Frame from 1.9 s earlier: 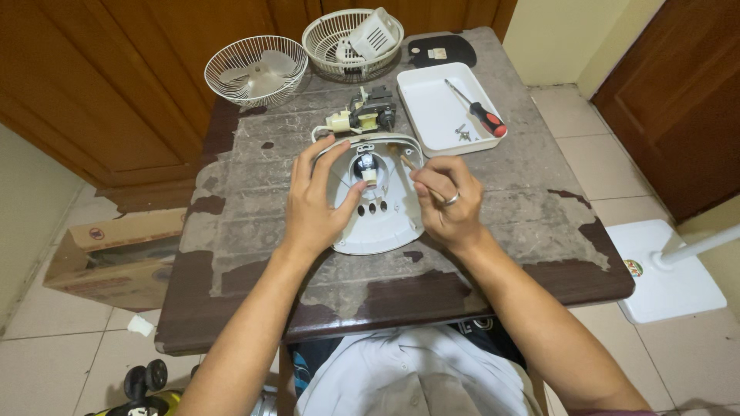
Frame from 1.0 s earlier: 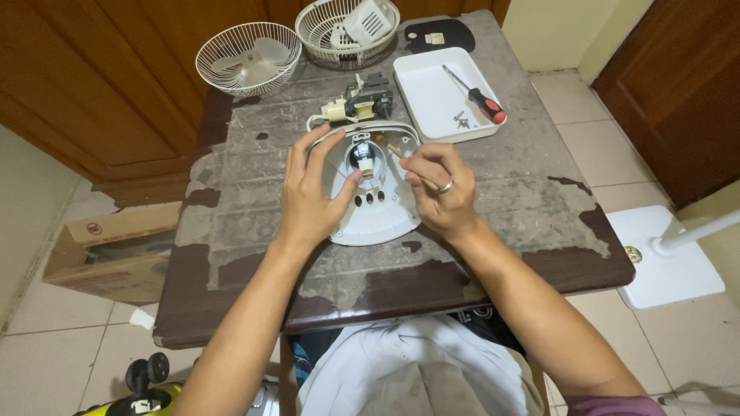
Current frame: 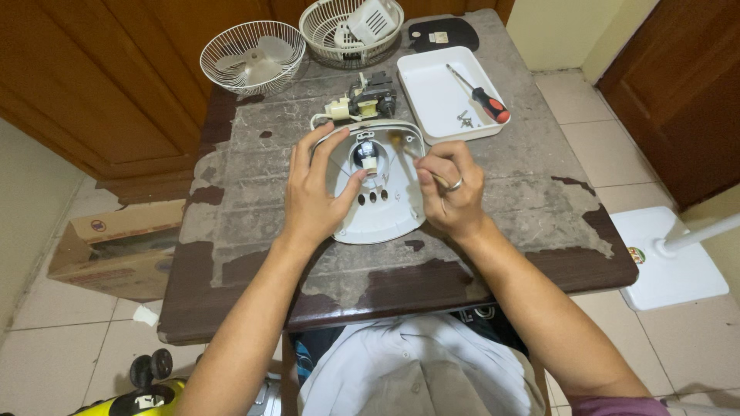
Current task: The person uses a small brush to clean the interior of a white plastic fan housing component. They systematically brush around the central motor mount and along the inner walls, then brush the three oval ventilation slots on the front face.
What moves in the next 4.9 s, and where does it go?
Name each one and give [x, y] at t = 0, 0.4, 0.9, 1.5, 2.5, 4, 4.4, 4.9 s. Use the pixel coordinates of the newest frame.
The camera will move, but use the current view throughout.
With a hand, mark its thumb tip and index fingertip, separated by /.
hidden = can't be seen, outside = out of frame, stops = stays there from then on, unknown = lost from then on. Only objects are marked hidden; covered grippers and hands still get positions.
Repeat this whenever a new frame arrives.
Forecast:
small wooden-handled brush: [421, 163] [428, 165] [426, 166] [427, 171] [427, 174] [425, 176] [423, 179] [430, 174]
left hand: [364, 176]/[344, 132] [368, 180]/[346, 131] [374, 187]/[370, 141] [385, 218]/[371, 175] [391, 227]/[372, 177] stops
right hand: [418, 163]/[421, 164] [425, 164]/[429, 165] [427, 168]/[429, 165] [425, 173]/[426, 169] [423, 176]/[424, 172] [421, 177]/[423, 173] [422, 179]/[423, 175] [428, 175]/[428, 171]

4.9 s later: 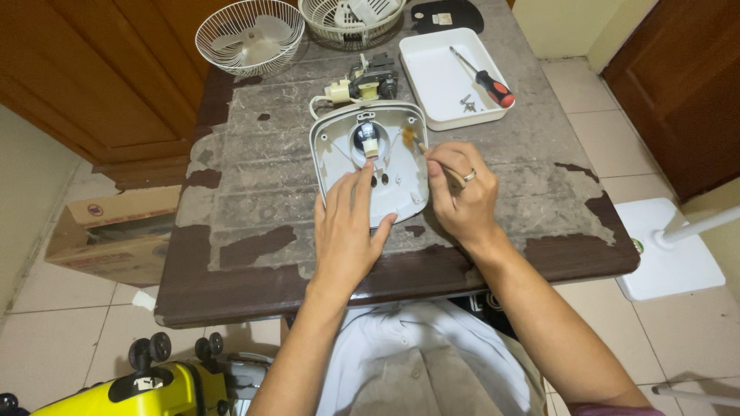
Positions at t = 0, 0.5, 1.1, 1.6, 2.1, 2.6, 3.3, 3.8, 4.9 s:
small wooden-handled brush: [432, 159] [431, 156] [432, 157] [432, 159] [430, 162] [429, 161] [431, 165] [425, 164] [421, 175]
right hand: [430, 160]/[431, 156] [427, 158]/[428, 153] [427, 159]/[428, 154] [426, 161]/[428, 158] [423, 161]/[425, 159] [421, 160]/[423, 156] [426, 163]/[428, 162] [420, 164]/[420, 162] [419, 174]/[418, 171]

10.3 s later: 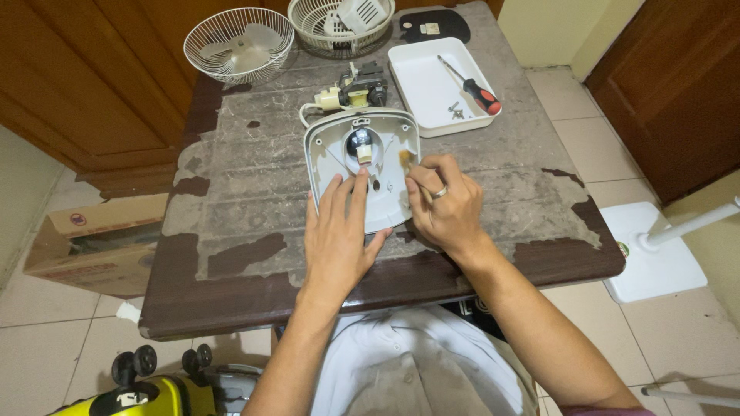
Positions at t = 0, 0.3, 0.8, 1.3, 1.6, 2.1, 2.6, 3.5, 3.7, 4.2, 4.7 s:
right hand: [408, 177]/[411, 174] [408, 174]/[411, 171] [414, 171]/[412, 169] [407, 176]/[405, 173] [425, 169]/[423, 172] [419, 175]/[417, 176] [420, 173]/[420, 172] [411, 175]/[412, 172] stops

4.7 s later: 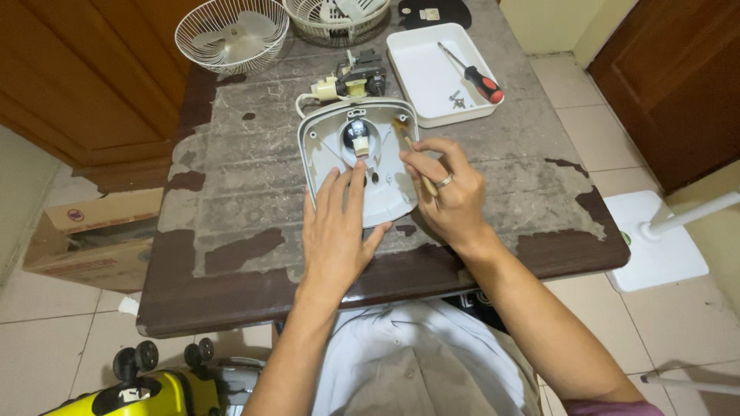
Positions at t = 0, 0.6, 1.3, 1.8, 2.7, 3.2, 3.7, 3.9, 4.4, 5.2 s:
small wooden-handled brush: [416, 157] [420, 163] [419, 171] [406, 178] [403, 180] [403, 180] [415, 177] [417, 176] [407, 179] [405, 178]
right hand: [407, 164]/[407, 158] [413, 164]/[416, 160] [415, 166]/[416, 163] [402, 174]/[401, 170] [394, 178]/[397, 174] [397, 179]/[397, 175] [410, 171]/[411, 172] [414, 170]/[414, 171] [403, 173]/[404, 172] [398, 177]/[400, 172]

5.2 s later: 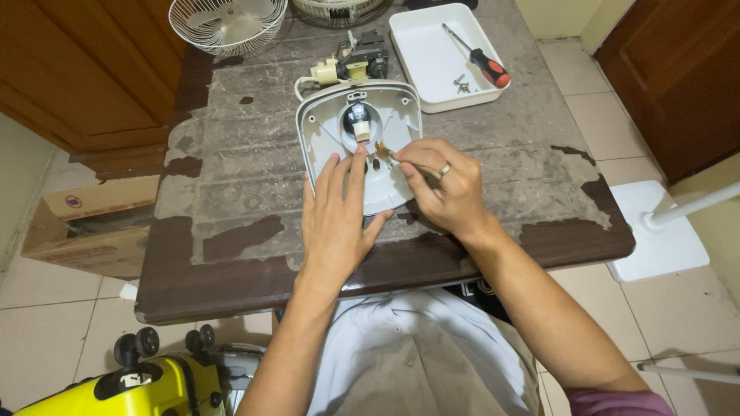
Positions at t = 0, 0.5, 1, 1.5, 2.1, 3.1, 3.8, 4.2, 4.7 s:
small wooden-handled brush: [408, 163] [411, 157] [413, 160] [423, 159] [426, 161] [418, 154] [432, 161] [431, 180] [433, 174]
left hand: [391, 215]/[360, 148] [391, 214]/[360, 146] [392, 214]/[361, 147] [392, 215]/[361, 147] [392, 215]/[366, 146] [391, 213]/[373, 149] [378, 219]/[385, 195] [370, 224]/[386, 196] [371, 225]/[386, 198]
right hand: [401, 161]/[404, 156] [407, 156]/[406, 149] [406, 157]/[405, 153] [419, 150]/[418, 152] [418, 154]/[421, 157] [414, 149]/[413, 146] [428, 158]/[428, 154] [424, 176]/[425, 175] [427, 173]/[429, 170]

